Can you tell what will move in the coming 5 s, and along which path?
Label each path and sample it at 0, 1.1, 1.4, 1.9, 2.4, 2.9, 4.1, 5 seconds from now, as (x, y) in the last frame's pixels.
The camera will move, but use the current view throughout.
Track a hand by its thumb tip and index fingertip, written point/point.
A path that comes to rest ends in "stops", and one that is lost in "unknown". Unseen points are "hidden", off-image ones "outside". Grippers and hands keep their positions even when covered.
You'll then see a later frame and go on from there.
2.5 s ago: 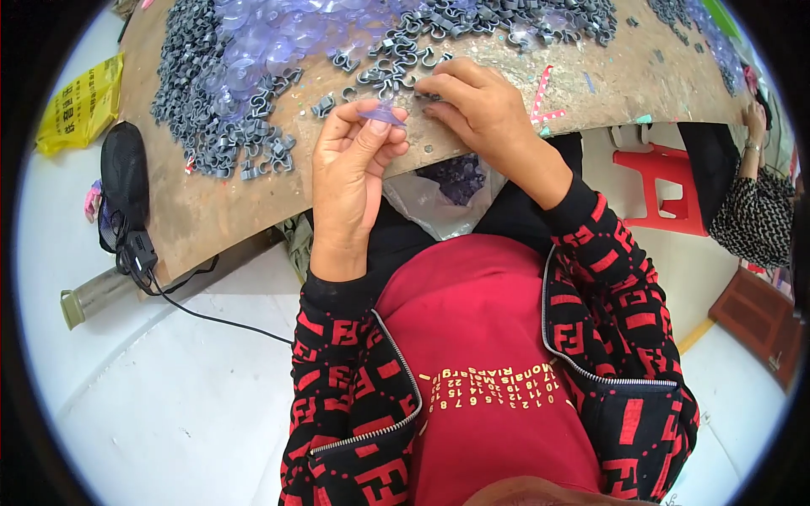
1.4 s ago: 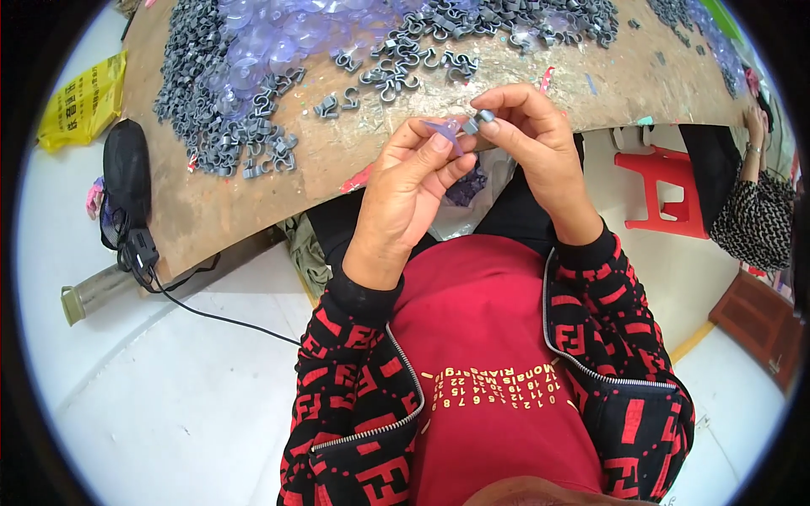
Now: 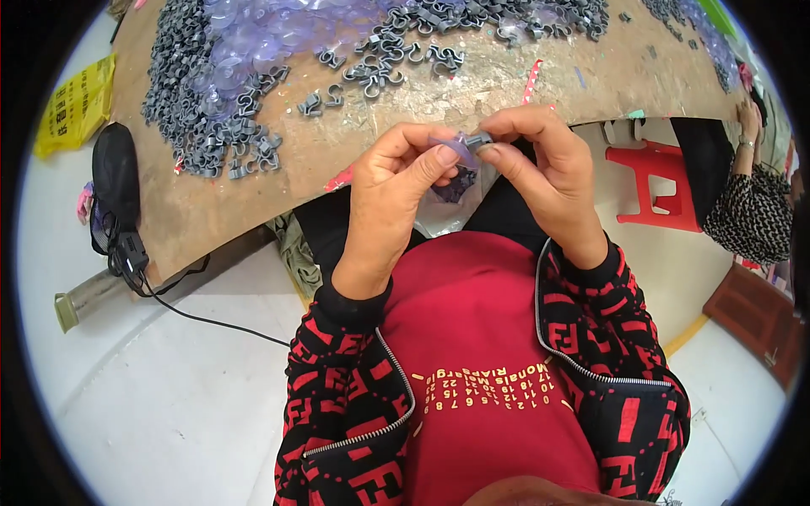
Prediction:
translucent purple suction cup: (458, 148) (455, 145) (456, 162) (457, 150) (458, 149) hidden hidden (414, 126)
gray plastic clip: (478, 140) (467, 136) (468, 139) (469, 144) (472, 153) (440, 133) (430, 115) (426, 122)
left hand: (448, 148)/(450, 137) (448, 144)/(454, 136) (446, 156)/(451, 154) (445, 154)/(448, 144) (438, 165)/(450, 145) (410, 149)/(421, 133) (398, 134)/(414, 117) (412, 133)/(412, 117)
right hand: (488, 154)/(487, 124) (485, 142)/(475, 121) (488, 161)/(472, 142) (481, 152)/(471, 130) (476, 138)/(463, 136) (465, 144)/(456, 111) (446, 121)/(445, 116) (444, 129)/(434, 114)

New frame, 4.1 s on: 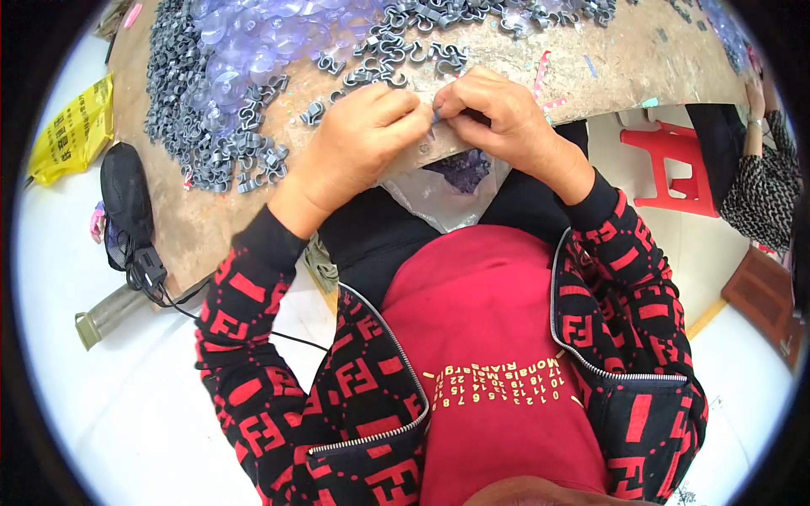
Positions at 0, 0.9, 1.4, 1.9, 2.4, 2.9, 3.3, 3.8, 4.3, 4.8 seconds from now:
translucent purple suction cup: hidden (422, 127) (432, 123) (441, 123) (440, 128) (434, 128) (430, 129) (459, 161) (463, 176) hidden
gray plastic clip: (438, 114) (435, 122) (443, 116) (448, 119) (449, 121) (451, 123) (452, 124) (477, 147) (479, 155) hidden
left hand: (407, 137)/(422, 118) (421, 135)/(420, 118) (424, 134)/(424, 127) (429, 139)/(431, 129) (431, 145)/(435, 129) (437, 136)/(437, 127) (433, 137)/(429, 122) (462, 182)/(442, 156) (453, 192)/(448, 176) (470, 198)/(457, 167)
right hand: (456, 119)/(454, 114) (454, 128)/(442, 113) (451, 108)/(447, 103) (454, 117)/(455, 115) (458, 122)/(463, 118) (460, 111)/(465, 108) (457, 116)/(457, 110) (483, 158)/(479, 132) (488, 160)/(474, 145) (483, 69)/(470, 55)

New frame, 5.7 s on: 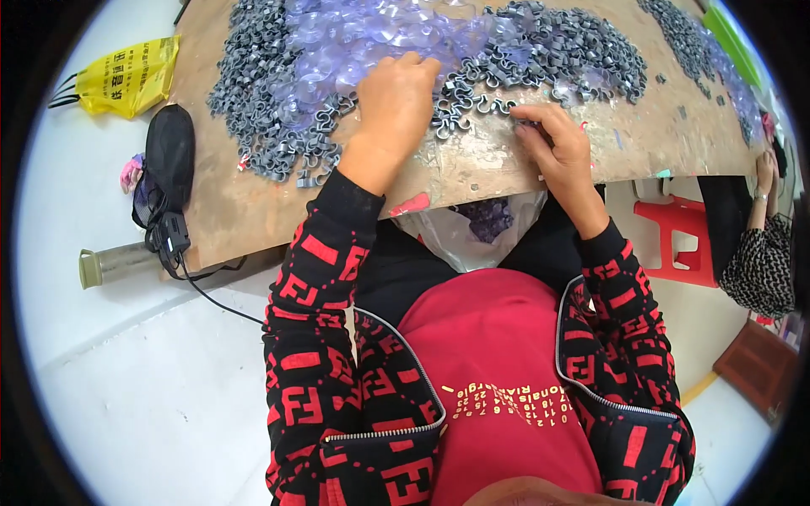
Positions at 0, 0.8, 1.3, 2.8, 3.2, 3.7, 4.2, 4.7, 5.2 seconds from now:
translucent purple suction cup: hidden (477, 171) (495, 193) (507, 199) (506, 193) (510, 195) (505, 203) (494, 171) (489, 163)
gray plastic clip: (521, 121) (510, 160) (521, 184) (529, 190) (529, 182) (530, 173) (533, 187) (514, 162) (512, 160)
left hand: (424, 82)/(429, 78) (472, 170)/(471, 158) (488, 191)/(484, 173) (496, 198)/(505, 198) (503, 195)/(502, 194) (491, 189)/(507, 177) (490, 198)/(497, 189) (483, 165)/(493, 159) (489, 180)/(490, 148)
right hand: (526, 128)/(519, 111) (515, 170)/(512, 155) (524, 195)/(519, 170) (531, 193)/(529, 174) (527, 197)/(524, 186) (533, 181)/(514, 158) (527, 194)/(526, 178) (515, 166)/(513, 151) (513, 165)/(511, 149)

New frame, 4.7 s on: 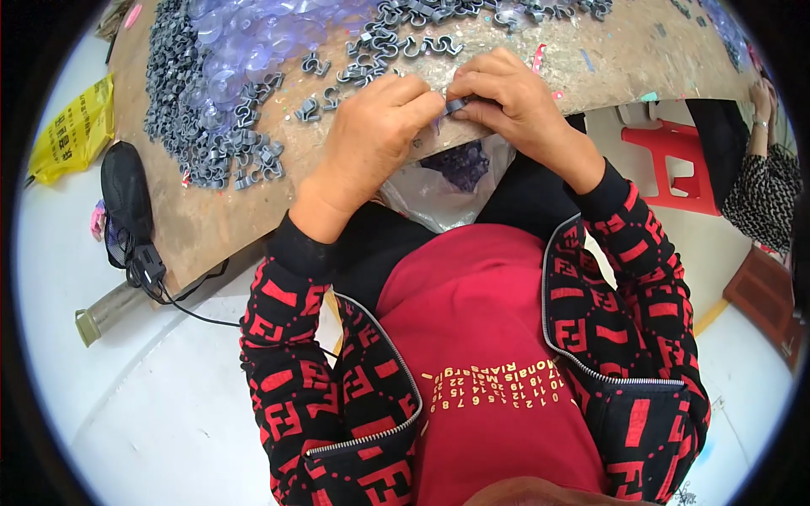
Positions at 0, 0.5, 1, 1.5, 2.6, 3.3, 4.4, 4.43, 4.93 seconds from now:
translucent purple suction cup: (437, 120) (431, 113) (435, 118) (441, 114) (459, 110) hidden (437, 108) (435, 112) hidden
left hand: (423, 116)/(432, 107) (433, 131)/(425, 95) (432, 125)/(432, 108) (438, 117)/(443, 101) (449, 117)/(449, 106) (458, 111)/(465, 96) (443, 115)/(436, 100) (443, 120)/(435, 106) (445, 174)/(433, 136)
right hand: (465, 109)/(458, 93) (463, 108)/(457, 90) (469, 118)/(465, 100) (470, 104)/(466, 102) (480, 103)/(481, 105) (482, 102)/(485, 99) (497, 77)/(482, 63) (497, 77)/(482, 63) (483, 77)/(470, 64)

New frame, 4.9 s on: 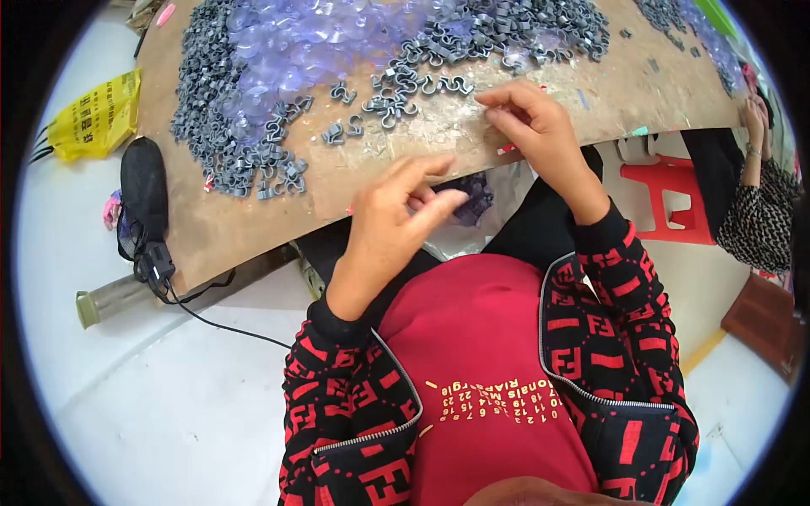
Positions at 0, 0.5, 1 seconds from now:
gray plastic clip: (463, 86) (461, 85) (492, 90)
left hand: (456, 199)/(448, 165) (290, 105)/(282, 84) (304, 90)/(301, 77)
right hand: (494, 115)/(482, 102) (479, 93)/(469, 73) (493, 98)/(487, 79)

